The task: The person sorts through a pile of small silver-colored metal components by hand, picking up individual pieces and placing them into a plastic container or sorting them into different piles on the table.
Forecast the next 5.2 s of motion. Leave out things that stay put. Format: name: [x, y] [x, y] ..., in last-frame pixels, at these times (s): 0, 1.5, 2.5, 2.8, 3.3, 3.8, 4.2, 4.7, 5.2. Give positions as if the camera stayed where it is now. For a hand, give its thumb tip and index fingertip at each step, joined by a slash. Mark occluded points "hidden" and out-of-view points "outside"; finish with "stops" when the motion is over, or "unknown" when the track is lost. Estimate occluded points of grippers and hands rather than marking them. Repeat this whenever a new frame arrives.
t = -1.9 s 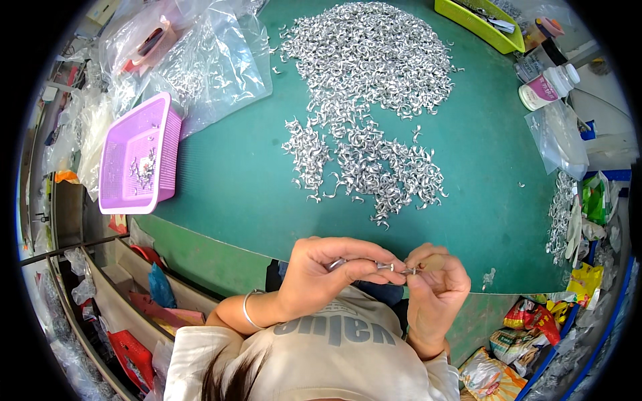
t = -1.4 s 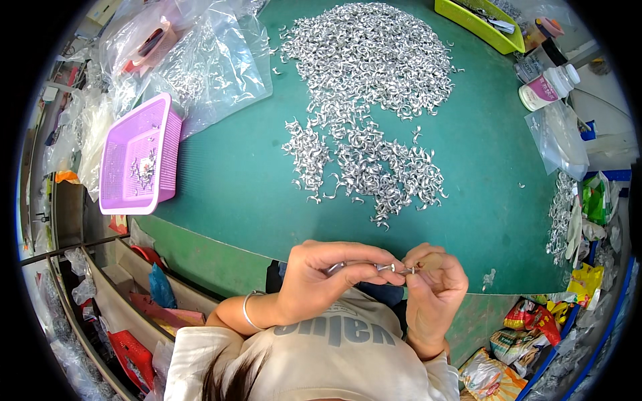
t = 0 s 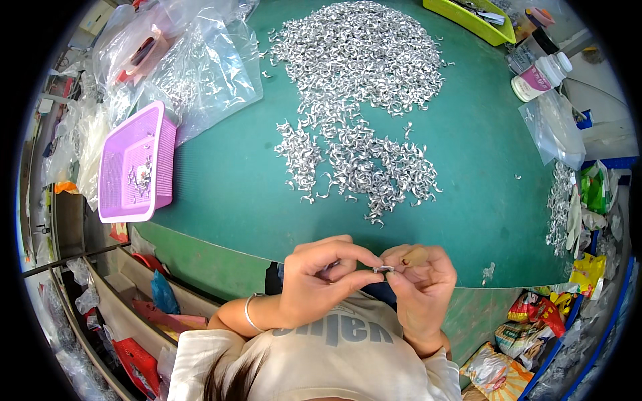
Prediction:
handful of silver metal pieces: [332, 265] [330, 257] [347, 239] [350, 234] [361, 239] [357, 230] [354, 233] [349, 235] [355, 241]
curved silver metal piece: hidden hidden [422, 203] [439, 207] [398, 232] [396, 227] [398, 230] [393, 237] [143, 170]
left hand: [378, 278]/[377, 259] [371, 263]/[377, 250] [356, 222]/[372, 223] [374, 228]/[385, 222] [390, 239]/[397, 226] [385, 230]/[391, 220] [386, 237]/[393, 225] [375, 233]/[382, 225] [164, 171]/[161, 162]
right hand: [387, 276]/[405, 259] [379, 281]/[399, 261] [428, 205]/[433, 198] [439, 210]/[445, 201] [405, 232]/[415, 216] [393, 236]/[407, 216] [397, 235]/[405, 219] [404, 243]/[408, 231] [442, 218]/[448, 209]

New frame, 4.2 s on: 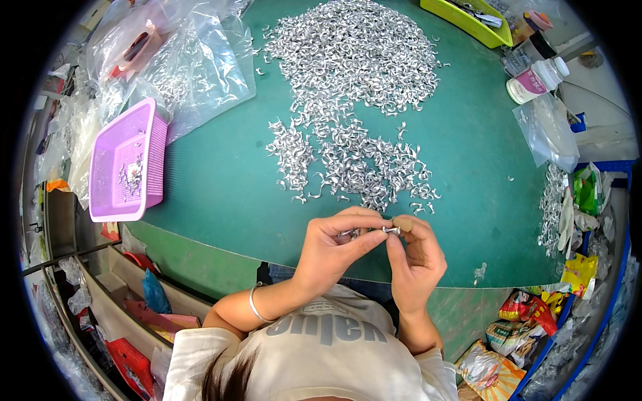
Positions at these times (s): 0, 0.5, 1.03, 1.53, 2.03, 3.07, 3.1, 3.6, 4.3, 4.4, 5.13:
handful of silver metal pieces: [347, 234] [342, 236] [348, 242] [354, 247] [351, 252] [358, 236] [359, 237] [364, 244] [364, 250] [365, 248] [359, 237]
curved silver metal piece: [391, 231] [386, 238] [134, 169] hidden hidden hidden hidden hidden hidden hidden hidden
curved silver metal piece: hidden hidden [430, 208] [398, 251] [394, 257] hidden hidden hidden hidden hidden hidden
curved silver metal piece: hidden hidden hidden [420, 211] [420, 211] [418, 212] [419, 214] [397, 253] [400, 260] [400, 259] hidden
left hand: [379, 238]/[386, 226] [369, 234]/[375, 226] [155, 170]/[152, 160] [388, 252]/[395, 238] [386, 258]/[393, 251] [361, 236]/[374, 228] [364, 237]/[376, 228] [386, 253]/[390, 246] [386, 260]/[390, 252] [383, 258]/[388, 253] [384, 236]/[388, 232]
right hand: [390, 236]/[398, 220] [397, 244]/[402, 232] [435, 218]/[441, 209] [398, 258]/[402, 247] [395, 262]/[407, 254] [423, 218]/[431, 213] [425, 219]/[432, 214] [392, 262]/[405, 251] [395, 266]/[407, 255] [395, 263]/[405, 253] [425, 222]/[430, 215]

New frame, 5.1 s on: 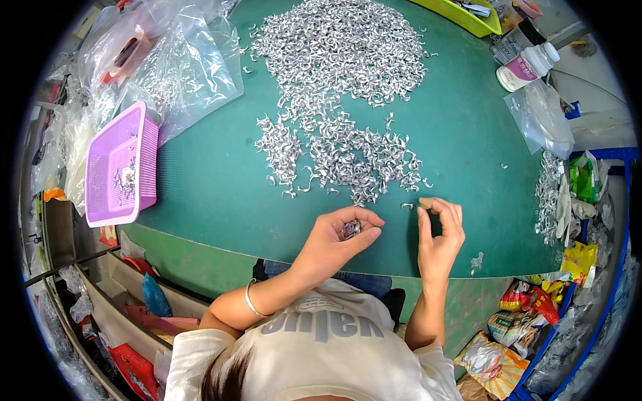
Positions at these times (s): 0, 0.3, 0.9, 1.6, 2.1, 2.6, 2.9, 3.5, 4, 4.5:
handful of silver metal pieces: [350, 230] [335, 227] [323, 244] hidden hidden hidden hidden [318, 227] hidden hidden
curved silver metal piece: [406, 206] [407, 208] [370, 239] hidden hidden hidden hidden hidden hidden hidden
curved silver metal piece: hidden hidden hidden [370, 227] [363, 242] [365, 254] [361, 253] hidden hidden hidden
left hand: [375, 228]/[380, 223] [364, 223]/[366, 218] [363, 247]/[365, 239] [307, 237]/[301, 218] [353, 252]/[352, 240] [352, 260]/[355, 245] [352, 262]/[352, 251] [321, 221]/[334, 213] [355, 224]/[359, 214] [338, 217]/[341, 203]
right hand: [418, 212]/[423, 205] [410, 212]/[414, 207] [381, 239]/[388, 223] [371, 231]/[370, 221] [366, 247]/[368, 233] [361, 259]/[370, 250] [362, 259]/[364, 244] [354, 238]/[348, 212] [388, 196]/[391, 182] [407, 202]/[407, 189]

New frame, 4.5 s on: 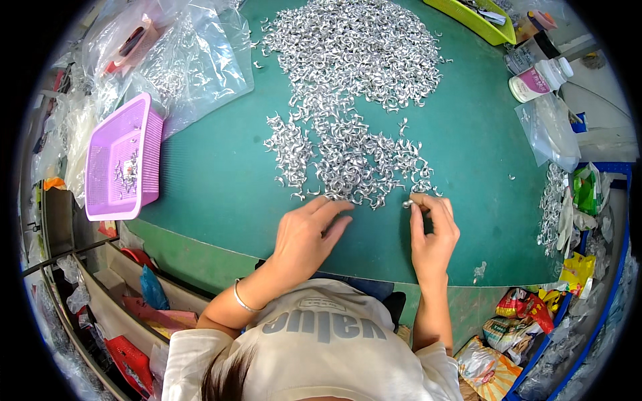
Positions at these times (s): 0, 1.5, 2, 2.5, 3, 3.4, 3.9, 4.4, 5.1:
handful of silver metal pieces: hidden [344, 244] [349, 242] [355, 233] [341, 225] [346, 224] [356, 225] [355, 224] [358, 229]
curved silver metal piece: [407, 204] [389, 247] [392, 241] [442, 222] [521, 219] [535, 195] [540, 192] hidden hidden
small silver metal piece: [512, 177] [512, 177] [512, 177] [512, 177] [512, 177] [512, 177] [509, 176] [531, 155] hidden
left hand: [345, 222]/[349, 208] [379, 251]/[385, 242] [383, 245]/[387, 239] [383, 233]/[387, 230] [366, 225]/[370, 224] [373, 225]/[375, 224] [380, 227]/[385, 224] [378, 226]/[383, 222] [368, 221]/[372, 208]
right hand: [415, 209]/[416, 196] [392, 255]/[400, 236] [390, 250]/[399, 237] [441, 229]/[443, 224] [520, 223]/[521, 222] [535, 196]/[535, 197] [502, 179]/[506, 176] [526, 155]/[530, 154] [525, 178]/[526, 174]

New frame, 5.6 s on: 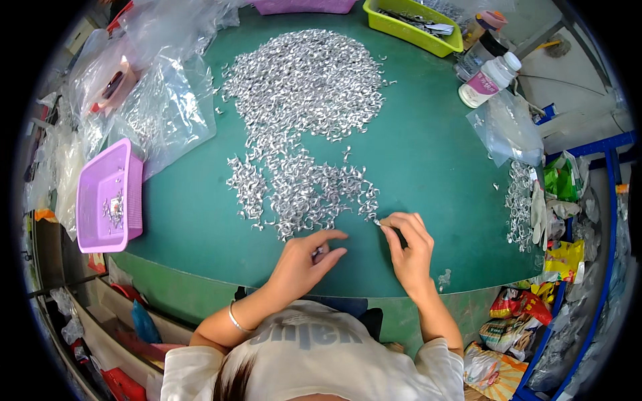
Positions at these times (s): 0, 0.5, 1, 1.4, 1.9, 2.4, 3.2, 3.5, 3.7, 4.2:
handful of silver metal pieces: [317, 255] [318, 259] [311, 266] [131, 224] [132, 223] [181, 238] [311, 263] [309, 265] [310, 265] hidden
curved silver metal piece: [378, 223] [363, 253] [358, 264] [146, 186] hidden hidden hidden hidden hidden hidden
curved silver metal piece: hidden hidden hidden hidden hidden [368, 241] [356, 260] [354, 264] [353, 267] [206, 196]
small cluster of silver metal pieces: hidden hidden hidden [369, 207] [355, 222] [361, 226] stops
left hand: [339, 255]/[343, 238] [351, 261]/[356, 249] [345, 272]/[350, 259] [141, 199]/[139, 193] [139, 201]/[134, 191] [333, 256]/[338, 238] [344, 265]/[352, 253] [343, 271]/[350, 258] [343, 269]/[350, 259] [199, 202]/[202, 197]
right hand: [387, 227]/[390, 223] [366, 255]/[375, 239] [353, 272]/[360, 255] [390, 227]/[395, 209] [357, 230]/[355, 220] [370, 242]/[366, 240] [354, 269]/[362, 256] [354, 268]/[363, 259] [353, 271]/[363, 261] [385, 247]/[394, 235]

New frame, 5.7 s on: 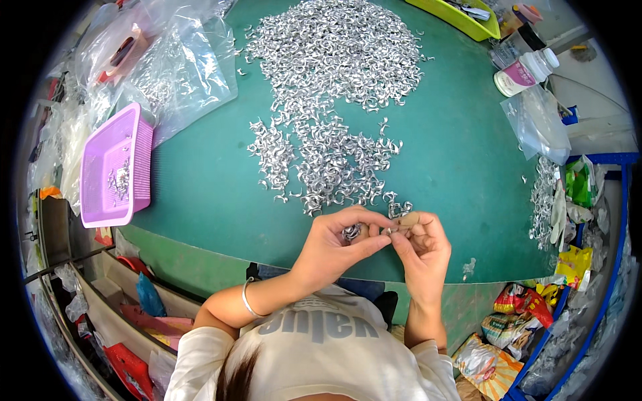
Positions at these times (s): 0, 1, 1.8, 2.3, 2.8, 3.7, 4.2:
handful of silver metal pieces: [351, 233] [350, 244] [356, 241] [343, 244] [353, 246] [355, 231] [355, 237]
curved silver metal piece: [388, 232] [393, 249] hidden hidden hidden hidden hidden
curved silver metal piece: hidden hidden hidden hidden hidden [400, 228] [391, 238]
left hand: [383, 241]/[389, 225] [377, 255]/[385, 246] [360, 222]/[381, 217] [369, 243]/[384, 232] [370, 246]/[385, 242] [380, 233]/[385, 224] [383, 242]/[388, 235]
right hand: [395, 232]/[404, 221] [390, 253]/[404, 239] [398, 240]/[407, 226] [381, 250]/[383, 241] [379, 253]/[387, 241] [398, 237]/[409, 214] [385, 248]/[403, 230]

